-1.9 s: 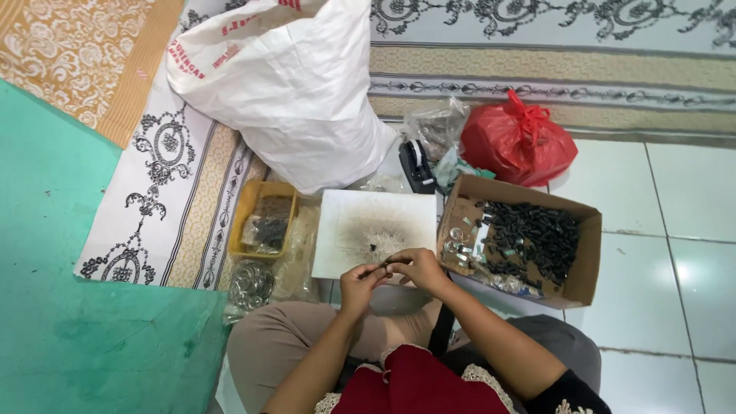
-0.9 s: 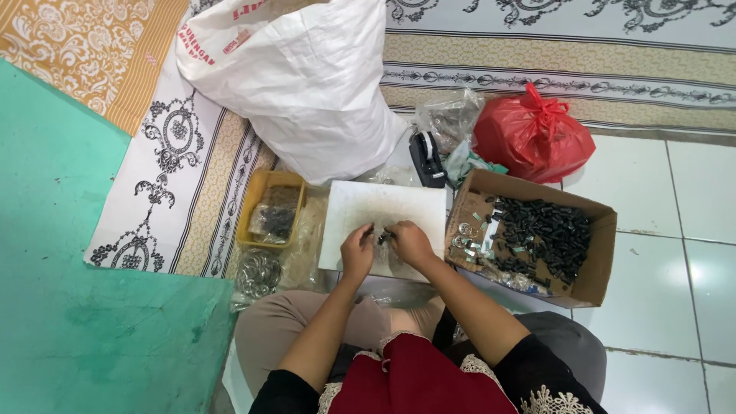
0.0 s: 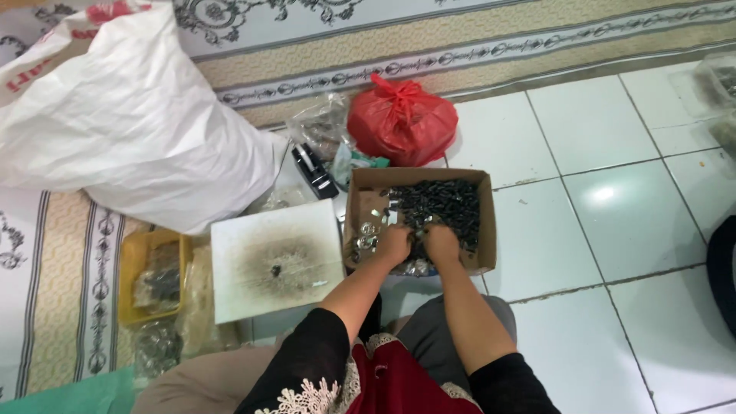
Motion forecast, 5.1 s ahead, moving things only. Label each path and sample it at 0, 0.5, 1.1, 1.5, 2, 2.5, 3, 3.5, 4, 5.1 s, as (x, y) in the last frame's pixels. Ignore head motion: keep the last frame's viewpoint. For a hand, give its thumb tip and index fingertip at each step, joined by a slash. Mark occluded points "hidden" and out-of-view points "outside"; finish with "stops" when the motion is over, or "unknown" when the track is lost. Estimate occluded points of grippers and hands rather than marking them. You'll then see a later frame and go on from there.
small black plastic clip: hidden hidden (358, 266) (332, 288) (310, 293) (298, 308) (283, 257) (270, 261) hidden (279, 263)
left hand: (409, 238)/(410, 234) (407, 239)/(410, 222) (361, 274)/(356, 266) (334, 295)/(330, 288) (312, 299)/(307, 290) (300, 314)/(297, 306) (256, 280)/(251, 264) (262, 270)/(258, 256) (270, 257)/(266, 245) (412, 260)/(412, 241)
right hand: (429, 237)/(426, 233) (419, 235)/(419, 228) (360, 268)/(365, 262) (337, 286)/(339, 278) (312, 295)/(313, 291) (300, 312)/(297, 300) (283, 258)/(283, 253) (281, 260)/(278, 257) (347, 242)/(343, 232) (418, 230)/(412, 228)

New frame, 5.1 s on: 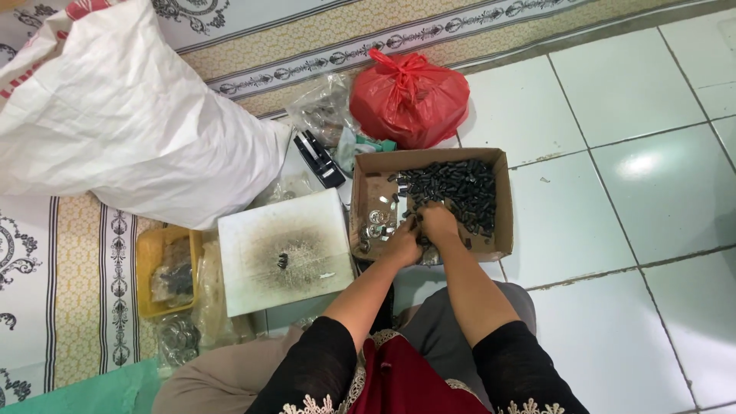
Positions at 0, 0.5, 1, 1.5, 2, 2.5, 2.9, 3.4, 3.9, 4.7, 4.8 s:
small black plastic clip: hidden hidden (370, 267) (337, 287) (313, 297) (308, 312) (291, 290) (281, 249) stops
left hand: (422, 248)/(422, 228) (398, 232)/(397, 211) (363, 277)/(365, 271) (335, 298)/(331, 287) (313, 306)/(310, 295) (312, 318)/(310, 308) (288, 300)/(284, 290) (267, 263)/(259, 245) (262, 263)/(255, 247) (399, 247)/(402, 240) (413, 245)/(415, 239)
right hand: (427, 217)/(421, 215) (410, 227)/(410, 216) (371, 274)/(377, 258) (338, 289)/(341, 281) (312, 299)/(314, 294) (308, 319)/(304, 316) (288, 294)/(289, 285) (284, 249)/(282, 244) (290, 248)/(283, 242) (442, 229)/(439, 221) (440, 229)/(437, 223)

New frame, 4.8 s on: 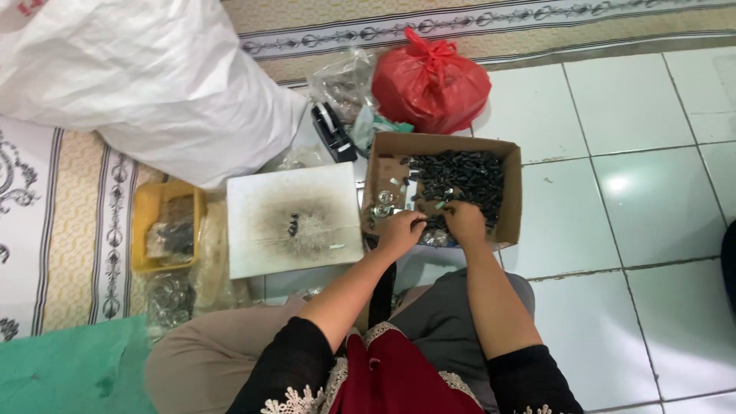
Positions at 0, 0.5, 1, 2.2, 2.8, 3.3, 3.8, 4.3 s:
small black plastic clip: hidden hidden hidden (358, 254) (325, 268) (312, 271) (299, 213) (290, 208)
left hand: (425, 223)/(426, 218) (420, 235)/(421, 223) (418, 228)/(418, 217) (364, 260)/(357, 255) (328, 273)/(325, 266) (315, 278)/(312, 270) (275, 229)/(270, 217) (283, 219)/(277, 200)
right hand: (448, 213)/(445, 208) (446, 212)/(441, 210) (443, 215)/(444, 209) (360, 252)/(362, 247) (325, 267)/(326, 264) (316, 271)/(314, 266) (304, 213)/(305, 207) (294, 206)/(295, 201)

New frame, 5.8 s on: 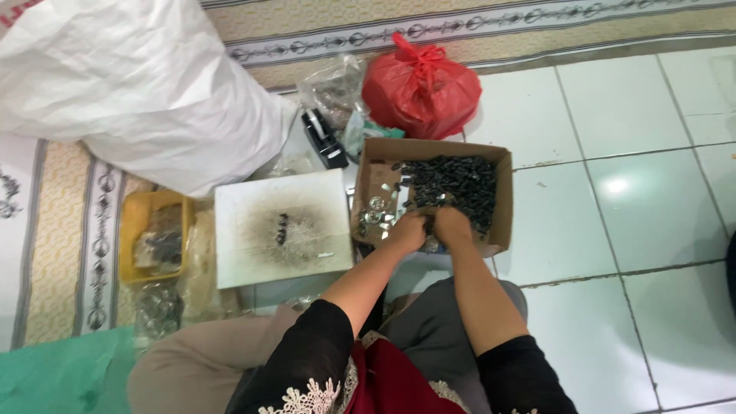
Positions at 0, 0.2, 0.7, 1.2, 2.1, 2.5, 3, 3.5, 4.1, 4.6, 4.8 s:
small black plastic clip: hidden hidden hidden (377, 255) (328, 278) (319, 285) (296, 267) (295, 240) stops
left hand: (425, 229)/(425, 223) (427, 237)/(423, 229) (424, 230)/(420, 227) (375, 260)/(373, 254) (331, 285)/(325, 277) (321, 291)/(316, 283) (295, 276)/(292, 268) (301, 276)/(290, 262) (296, 278)/(292, 266) stops
right hand: (441, 218)/(435, 218) (435, 216)/(433, 219) (430, 217)/(427, 212) (381, 258)/(384, 254) (326, 279)/(329, 277) (319, 291)/(318, 289) (296, 273)/(298, 265) (296, 244)/(297, 238) (292, 246)/(296, 238) stops

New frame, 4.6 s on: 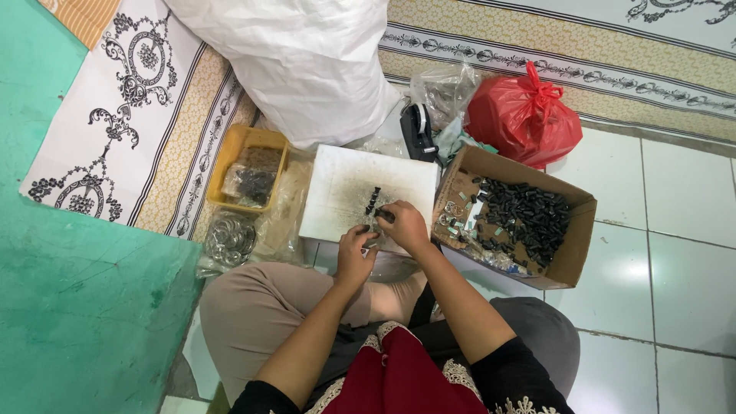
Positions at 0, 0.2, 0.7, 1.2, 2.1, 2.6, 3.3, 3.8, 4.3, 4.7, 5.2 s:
small black plastic clip: hidden hidden hidden hidden hidden hidden (447, 231) (419, 242) (412, 242) (400, 253) (385, 241)
left hand: (376, 248)/(376, 236) (377, 248)/(376, 236) (377, 250)/(378, 238) (377, 251)/(380, 239) (479, 236)/(480, 230) (487, 241)/(487, 234) (451, 232)/(454, 226) (431, 250)/(428, 242) (414, 251)/(410, 240) (401, 261)/(398, 252) (387, 252)/(382, 230)
right hand: (378, 220)/(383, 211) (377, 219)/(384, 210) (377, 212)/(384, 206) (398, 213)/(402, 203) (502, 233)/(497, 230) (499, 234)/(502, 231) (459, 232)/(460, 229) (444, 236)/(445, 233) (421, 241)/(423, 240) (407, 254)/(407, 252) (391, 237)/(389, 233)

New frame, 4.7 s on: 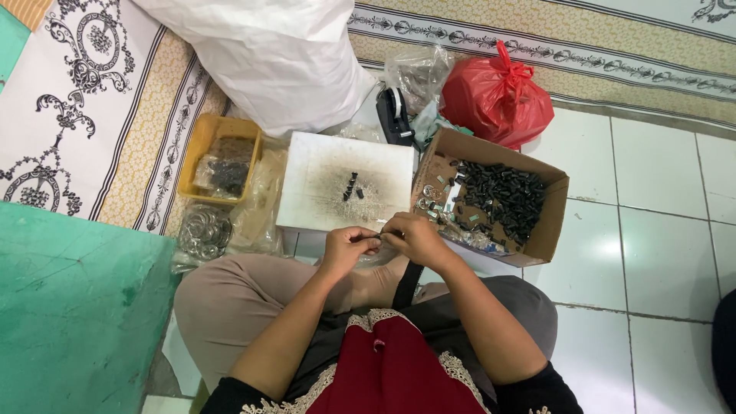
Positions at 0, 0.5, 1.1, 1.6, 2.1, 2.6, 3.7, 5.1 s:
small black plastic clip: (378, 236) (363, 224) (340, 206) (333, 192) stops
left hand: (380, 243)/(377, 234) (365, 234)/(359, 213) (337, 212)/(330, 195) (331, 212)/(323, 181) (328, 213)/(324, 186) (371, 217)/(380, 204) (446, 220)/(446, 213) (402, 236)/(405, 231)
right hand: (385, 235)/(384, 233) (368, 219)/(366, 216) (341, 211)/(339, 203) (339, 189)/(340, 187) (344, 190)/(343, 186) (473, 206)/(474, 200) (471, 217)/(470, 216) (410, 236)/(411, 230)

